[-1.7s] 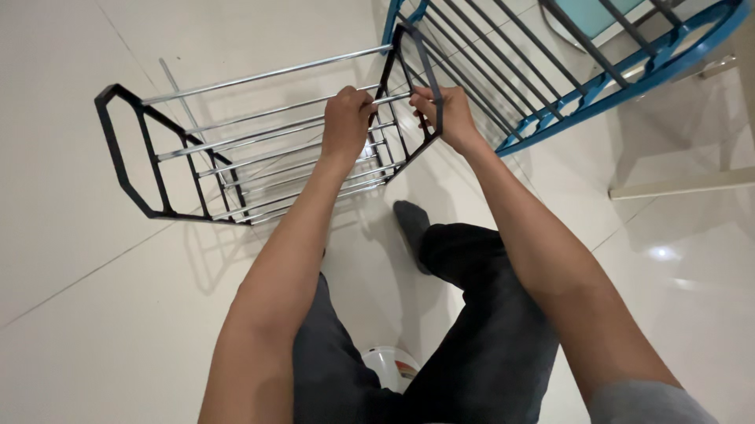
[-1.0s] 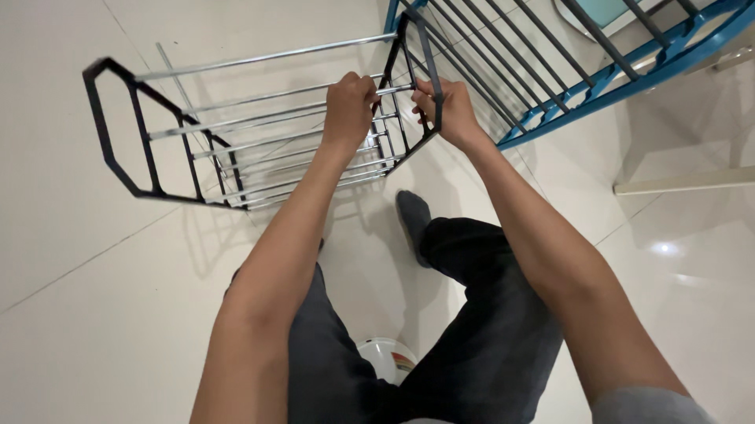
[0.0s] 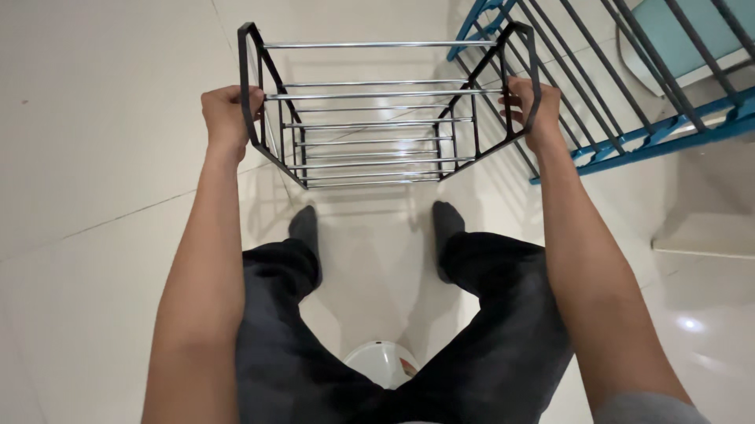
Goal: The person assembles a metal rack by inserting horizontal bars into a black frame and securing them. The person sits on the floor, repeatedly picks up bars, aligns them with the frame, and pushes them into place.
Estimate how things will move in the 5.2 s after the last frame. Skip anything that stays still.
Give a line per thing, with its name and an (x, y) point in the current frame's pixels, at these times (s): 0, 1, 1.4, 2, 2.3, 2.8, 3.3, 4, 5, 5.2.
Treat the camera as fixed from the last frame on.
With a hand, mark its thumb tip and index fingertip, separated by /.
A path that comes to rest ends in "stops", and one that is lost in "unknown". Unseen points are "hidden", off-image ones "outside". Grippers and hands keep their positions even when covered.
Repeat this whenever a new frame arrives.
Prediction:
black-framed rack with chrome bars: (380, 115) (377, 114) (372, 110) (377, 110) (378, 108) (376, 101) (372, 97) (380, 95) (382, 122) (386, 104)
left hand: (259, 93)/(259, 93) (274, 90)/(253, 49) (235, 74)/(238, 63) (254, 91)/(257, 102) (253, 88)/(259, 100) (268, 116)/(274, 120) (261, 135)/(266, 112) (288, 145)/(279, 141) (258, 80)/(262, 76) (266, 87)/(259, 77)
right hand: (511, 81)/(505, 84) (511, 64)/(502, 51) (509, 71)/(507, 56) (511, 82)/(511, 90) (515, 78)/(513, 86) (484, 112)/(481, 109) (487, 136)/(475, 100) (490, 132)/(494, 129) (504, 88)/(502, 72) (511, 75)/(510, 69)

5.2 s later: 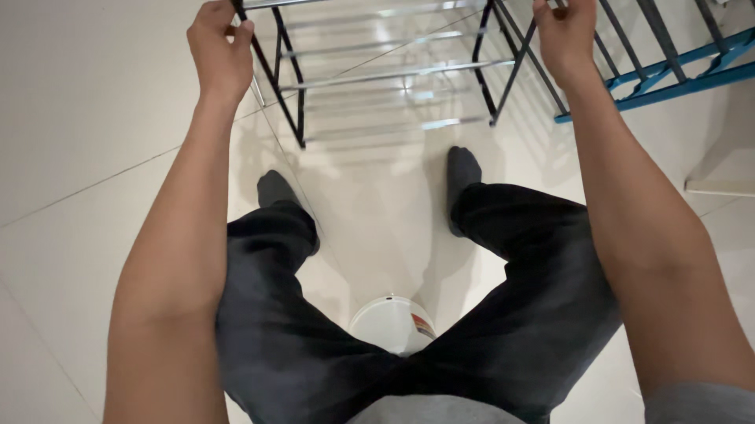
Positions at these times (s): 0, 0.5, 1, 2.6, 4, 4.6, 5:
black-framed rack with chrome bars: (389, 47) (384, 41) (380, 44) (364, 48) stops
chrome metal bar: (256, 85) (256, 85) (256, 85) hidden (200, 106) (311, 188) (413, 227)
left hand: (247, 21)/(238, 9) (261, 41)/(261, 10) (273, 26)/outside (204, 106)/(201, 103) (208, 129)/(207, 115) (226, 102)/(225, 107) (256, 81)/(264, 83)
right hand: (539, 2)/outside (525, 15)/(530, 3) (521, 26)/outside (406, 91)/(408, 85) (264, 122)/(269, 121) (476, 104)/(460, 78) (527, 83)/(512, 78)

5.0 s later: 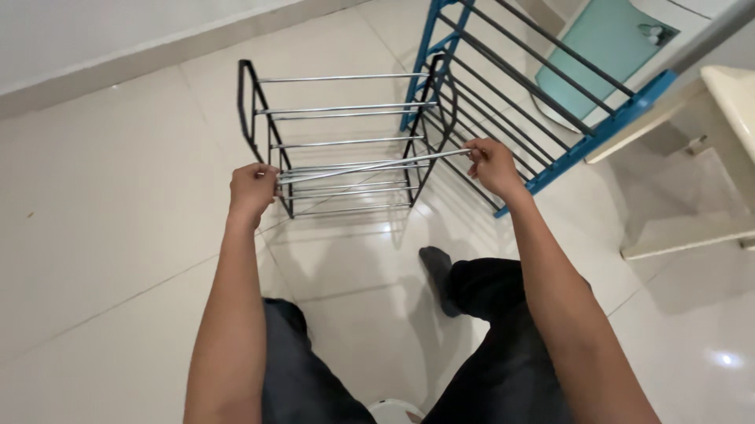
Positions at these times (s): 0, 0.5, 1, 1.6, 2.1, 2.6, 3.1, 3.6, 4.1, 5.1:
black-framed rack with chrome bars: (348, 139) (348, 139) (348, 139) (348, 139) (354, 134) (360, 140) (362, 139) (364, 140) (366, 139) (354, 147)
chrome metal bar: (373, 166) (360, 151) (363, 137) (410, 118) (379, 109) (370, 115) (372, 115) (374, 116) (375, 118) (370, 149)
left hand: (271, 171)/(277, 173) (249, 147)/(252, 154) (250, 144)/(259, 146) (276, 145)/(277, 155) (259, 132)/(247, 114) (257, 124)/(254, 124) (255, 125)/(255, 125) (256, 124)/(256, 124) (259, 122)/(256, 123) (241, 126)/(248, 126)
right hand: (476, 151)/(465, 149) (458, 143)/(455, 138) (467, 125)/(459, 128) (511, 87)/(510, 87) (474, 100)/(469, 102) (462, 100)/(456, 104) (468, 102)/(463, 107) (466, 104)/(460, 111) (454, 109)/(455, 111) (397, 157)/(401, 152)

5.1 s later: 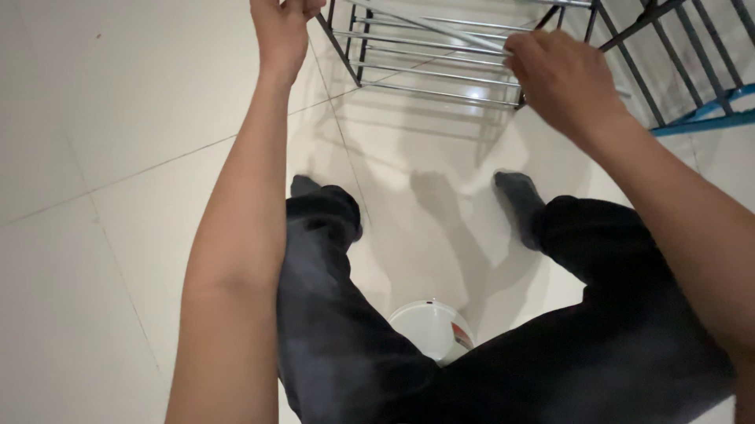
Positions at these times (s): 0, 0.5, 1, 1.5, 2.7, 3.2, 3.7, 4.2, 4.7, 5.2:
black-framed rack with chrome bars: (454, 35) outside outside outside outside outside outside outside stops
chrome metal bar: (484, 44) (498, 15) (529, 1) outside (547, 10) (559, 28) (567, 10) (571, 25) (572, 17) (566, 28)
left hand: outside outside outside outside outside outside outside (393, 4)/outside outside outside
right hand: (514, 59)/(522, 51) (452, 11)/outside outside outside (447, 3)/(463, 8) (473, 14)/(481, 11) (481, 9)/(483, 5) (480, 19)/(471, 15) (471, 9)/(471, 10) (461, 8)/(469, 14)

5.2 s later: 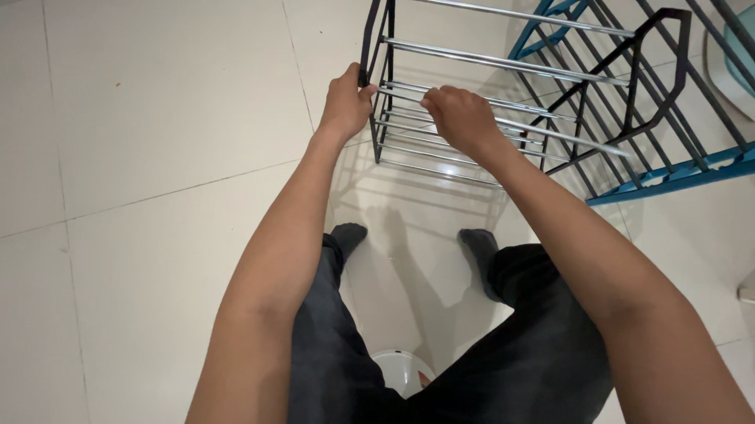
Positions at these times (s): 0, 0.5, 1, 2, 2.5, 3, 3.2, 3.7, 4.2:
chrome metal bar: (500, 121) (494, 127) (495, 127) (489, 122) (487, 123) (492, 112) (490, 124) (514, 113) (499, 111)
left hand: (371, 85)/(363, 80) (359, 86)/(361, 75) (355, 90)/(360, 70) (358, 89)/(358, 72) (353, 92)/(355, 72) (353, 91)/(352, 66) (355, 90)/(354, 70) (349, 85)/(351, 70) (361, 91)/(364, 74)
right hand: (423, 101)/(430, 106) (416, 104)/(423, 108) (417, 97)/(426, 115) (417, 102)/(420, 104) (416, 101)/(420, 106) (418, 98)/(420, 99) (421, 100)/(422, 113) (446, 102)/(452, 97) (432, 97)/(433, 93)

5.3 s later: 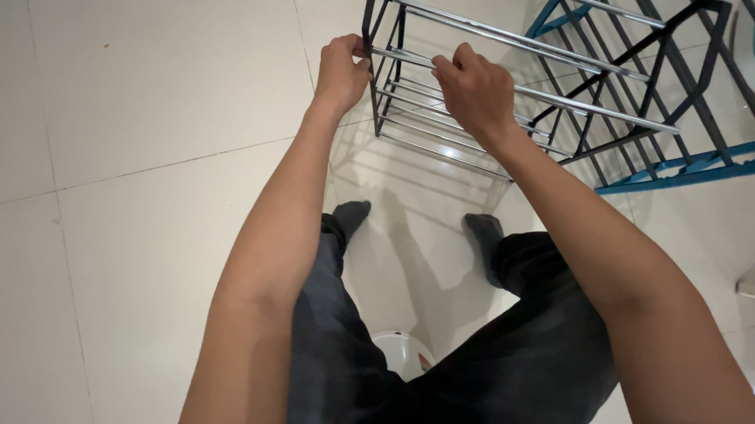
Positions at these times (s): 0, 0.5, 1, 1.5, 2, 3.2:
black-framed rack with chrome bars: (501, 73) (499, 74) (501, 71) (507, 67) (486, 73) (499, 89)
left hand: (365, 61)/(368, 52) (366, 65)/(368, 51) (376, 72)/(369, 52) (392, 82)/(381, 66) (381, 46)/(368, 60) (382, 48)/(376, 55)

